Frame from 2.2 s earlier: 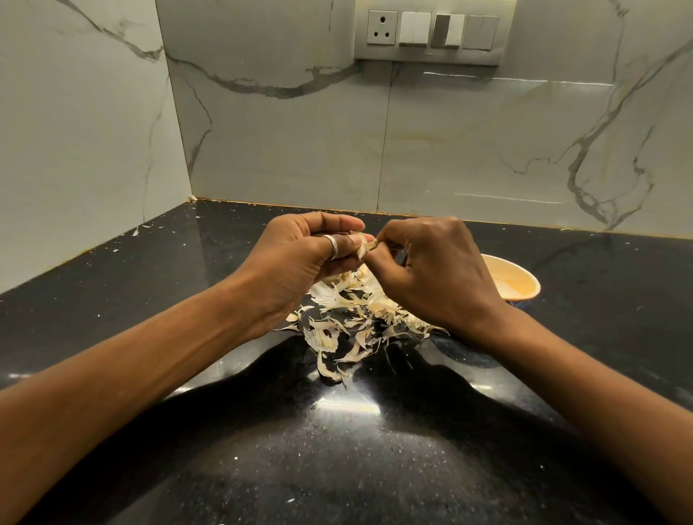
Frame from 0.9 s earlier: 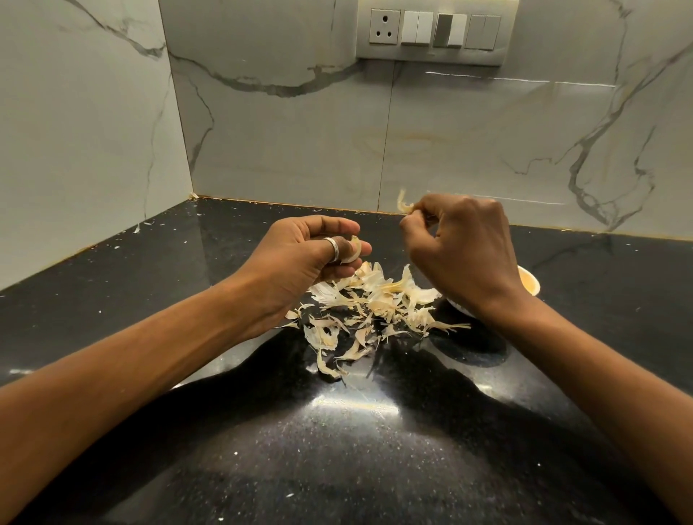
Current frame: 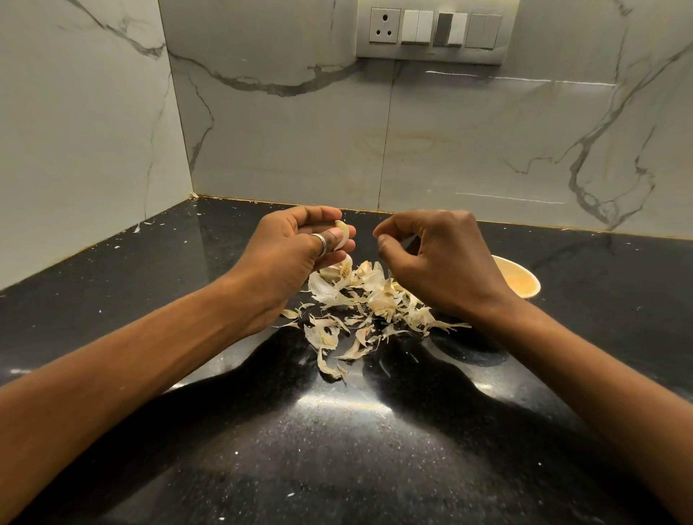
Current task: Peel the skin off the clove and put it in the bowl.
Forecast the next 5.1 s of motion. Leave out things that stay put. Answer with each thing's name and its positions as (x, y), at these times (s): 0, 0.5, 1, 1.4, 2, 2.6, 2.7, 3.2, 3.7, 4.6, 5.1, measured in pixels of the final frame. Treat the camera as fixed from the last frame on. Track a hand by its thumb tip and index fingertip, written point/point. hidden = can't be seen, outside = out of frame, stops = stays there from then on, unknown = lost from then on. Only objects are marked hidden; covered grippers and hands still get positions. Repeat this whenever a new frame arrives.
garlic clove: (341, 234) (362, 234) (361, 233) (359, 231) (361, 240) (365, 237) (366, 236) (366, 233) (359, 250) (356, 254) (365, 245)
left hand: (337, 236)/(341, 217) (356, 248)/(349, 216) (361, 248)/(353, 220) (358, 246)/(352, 222) (359, 249)/(358, 231) (365, 251)/(359, 229) (365, 250)/(358, 229) (358, 240)/(360, 227) (357, 239)/(353, 242) (353, 248)/(355, 251) (361, 257)/(364, 241)
right hand: (381, 233)/(375, 233) (368, 240)/(365, 232) (374, 241)/(360, 232) (369, 248)/(352, 233) (369, 242)/(355, 241) (373, 249)/(353, 243) (375, 250)/(354, 242) (371, 247)/(355, 241) (359, 257)/(349, 257) (358, 262)/(351, 260) (368, 248)/(364, 245)

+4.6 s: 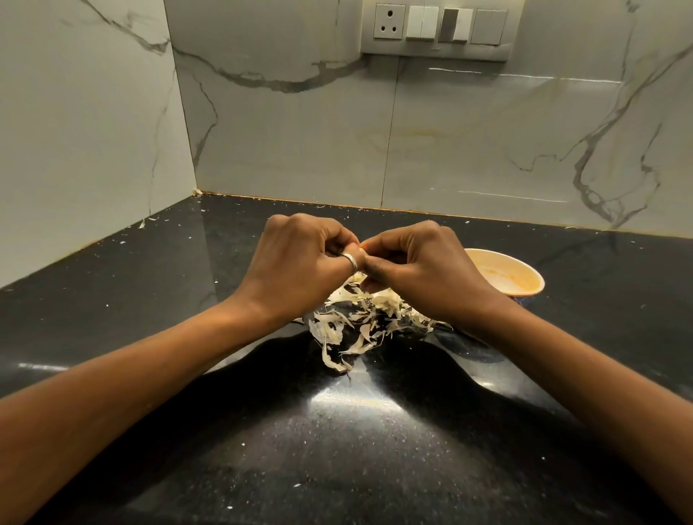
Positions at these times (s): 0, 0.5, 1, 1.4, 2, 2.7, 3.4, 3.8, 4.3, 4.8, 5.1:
garlic clove: (361, 250) (369, 242) (364, 247) (363, 260) (369, 260) (369, 262) (368, 257) (359, 247) (360, 251) (364, 250) (366, 242)
left hand: (358, 244)/(360, 247) (365, 253)/(368, 238) (365, 251)/(371, 239) (363, 265)/(368, 251) (364, 259)/(366, 258) (360, 262)/(361, 261) (368, 259)/(372, 246) (361, 255)/(358, 237) (368, 266)/(354, 248) (369, 271)/(370, 242) (369, 262)/(368, 234)
right hand: (362, 259)/(355, 256) (372, 244)/(368, 241) (370, 246)/(365, 256) (370, 253)/(363, 266) (375, 252)/(394, 282) (369, 259)/(386, 291) (384, 253)/(372, 282) (383, 247)/(374, 262) (385, 243)/(376, 259) (385, 240)/(379, 257) (389, 233)/(383, 252)

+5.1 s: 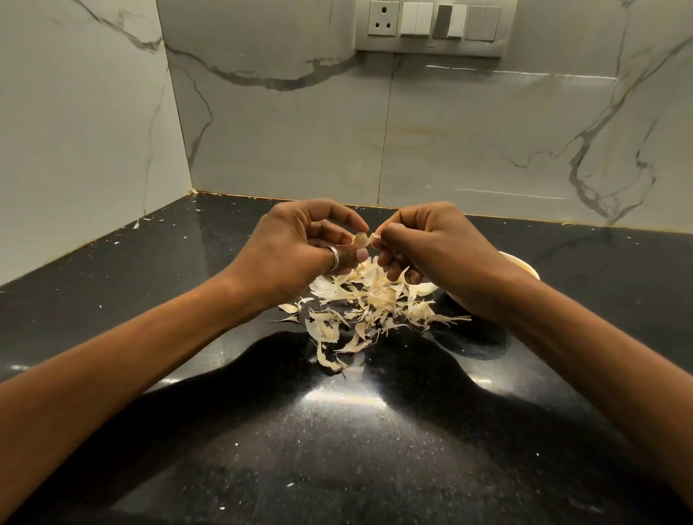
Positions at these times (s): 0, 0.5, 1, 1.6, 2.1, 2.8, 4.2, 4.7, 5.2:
garlic clove: (361, 240) (348, 219) (325, 204) (344, 211) (357, 221) (363, 228) (359, 235) (360, 234) (364, 233)
left hand: (363, 260)/(363, 232) (358, 234)/(351, 210) (335, 204)/(325, 192) (344, 228)/(347, 200) (359, 244)/(362, 212) (361, 246)/(367, 218) (354, 227)/(356, 223) (351, 233)/(358, 230) (352, 237)/(354, 233)
right hand: (383, 231)/(378, 249) (383, 235)/(381, 254) (382, 240)/(379, 258) (374, 239)/(374, 242) (365, 236)/(368, 227) (371, 234)/(359, 231) (375, 238)/(353, 235) (356, 243)/(357, 239) (362, 247)/(363, 237)

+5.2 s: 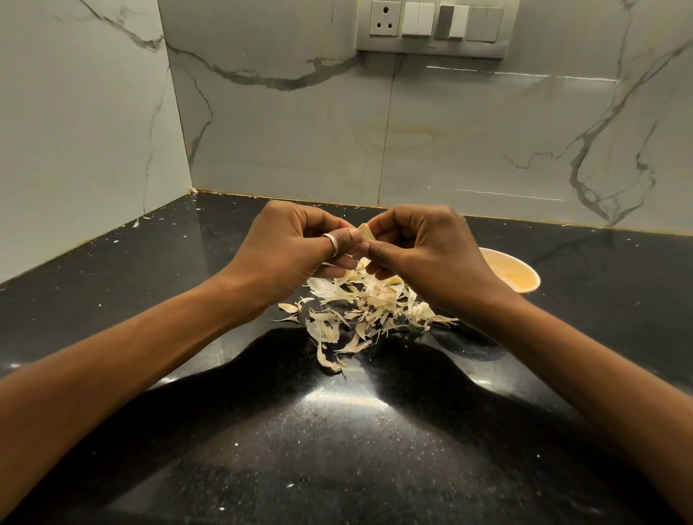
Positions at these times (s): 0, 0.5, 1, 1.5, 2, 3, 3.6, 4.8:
garlic clove: (365, 233) (363, 238) (366, 244) (361, 251) (360, 247) (374, 223) (369, 231) (371, 233)
left hand: (353, 237)/(355, 233) (353, 242)/(351, 245) (356, 236)/(353, 235) (353, 243)/(351, 247) (343, 237)/(344, 244) (329, 228)/(342, 236) (346, 227)/(347, 226) (349, 240)/(349, 213)
right hand: (363, 247)/(364, 237) (359, 251)/(359, 226) (360, 247)/(363, 234) (357, 251)/(360, 246) (360, 262)/(359, 244) (372, 245)/(370, 224) (366, 253)/(367, 232) (368, 253)/(368, 235)

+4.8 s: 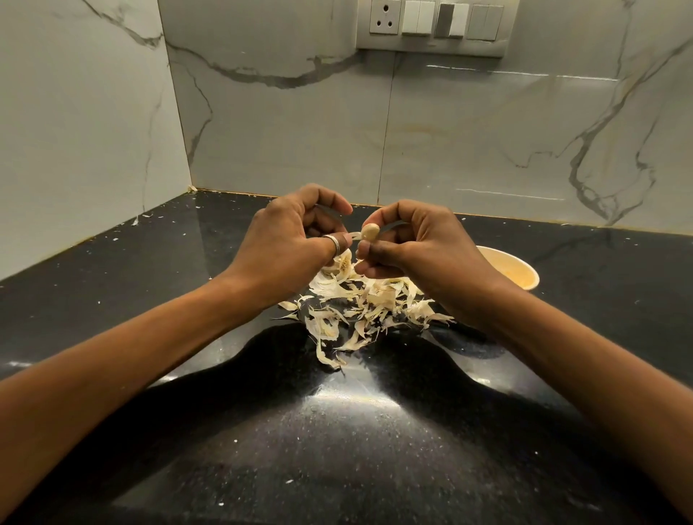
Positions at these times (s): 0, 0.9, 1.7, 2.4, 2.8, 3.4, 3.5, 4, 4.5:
garlic clove: (370, 232) (372, 228) (379, 218) (367, 245) (363, 251) (363, 251) (363, 251) (365, 239) (364, 240)
left hand: (348, 238)/(348, 211) (355, 229)/(357, 235) (348, 246)/(342, 259) (365, 238)/(362, 240) (356, 241)/(355, 246) (358, 242)/(356, 246) (357, 242)/(354, 246) (340, 230)/(338, 242) (361, 233)/(356, 235)
right hand: (367, 251)/(368, 234) (372, 247)/(368, 229) (380, 231)/(376, 220) (361, 252)/(373, 248) (359, 256)/(367, 252) (359, 257)/(367, 251) (358, 257)/(365, 251) (363, 246)/(369, 238) (359, 245)/(367, 238)

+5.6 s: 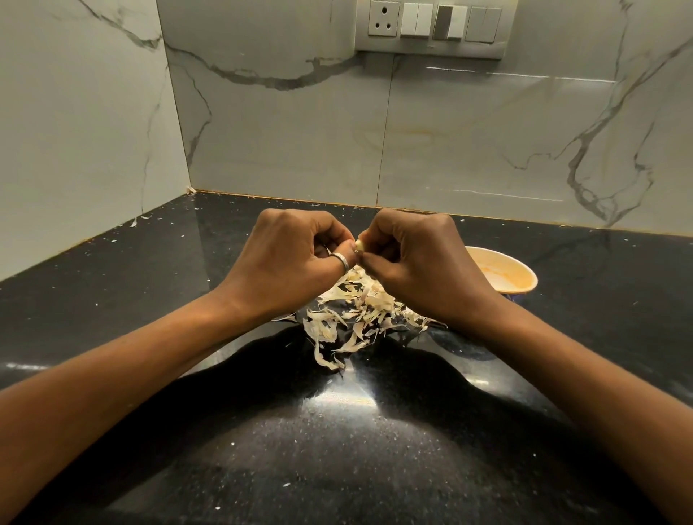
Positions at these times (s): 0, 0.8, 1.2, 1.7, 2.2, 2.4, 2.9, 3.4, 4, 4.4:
garlic clove: (360, 247) (361, 241) (363, 235) (361, 237) (362, 237) (361, 231) (374, 220) (387, 211) (368, 221) (365, 220)
left hand: (354, 239)/(353, 243) (342, 228)/(339, 239) (359, 234)/(355, 219) (360, 242)/(354, 225) (355, 242)/(353, 235) (356, 242)/(352, 234) (355, 242)/(353, 238) (358, 246)/(355, 243) (363, 237)/(354, 219) (360, 235)/(352, 216)
right hand: (360, 255)/(364, 248) (362, 251)/(360, 237) (366, 244)/(352, 232) (364, 248)/(346, 233) (367, 247)/(348, 235) (368, 245)/(350, 226) (379, 230)/(365, 214) (389, 216)/(380, 204) (372, 230)/(370, 222) (367, 240)/(366, 215)

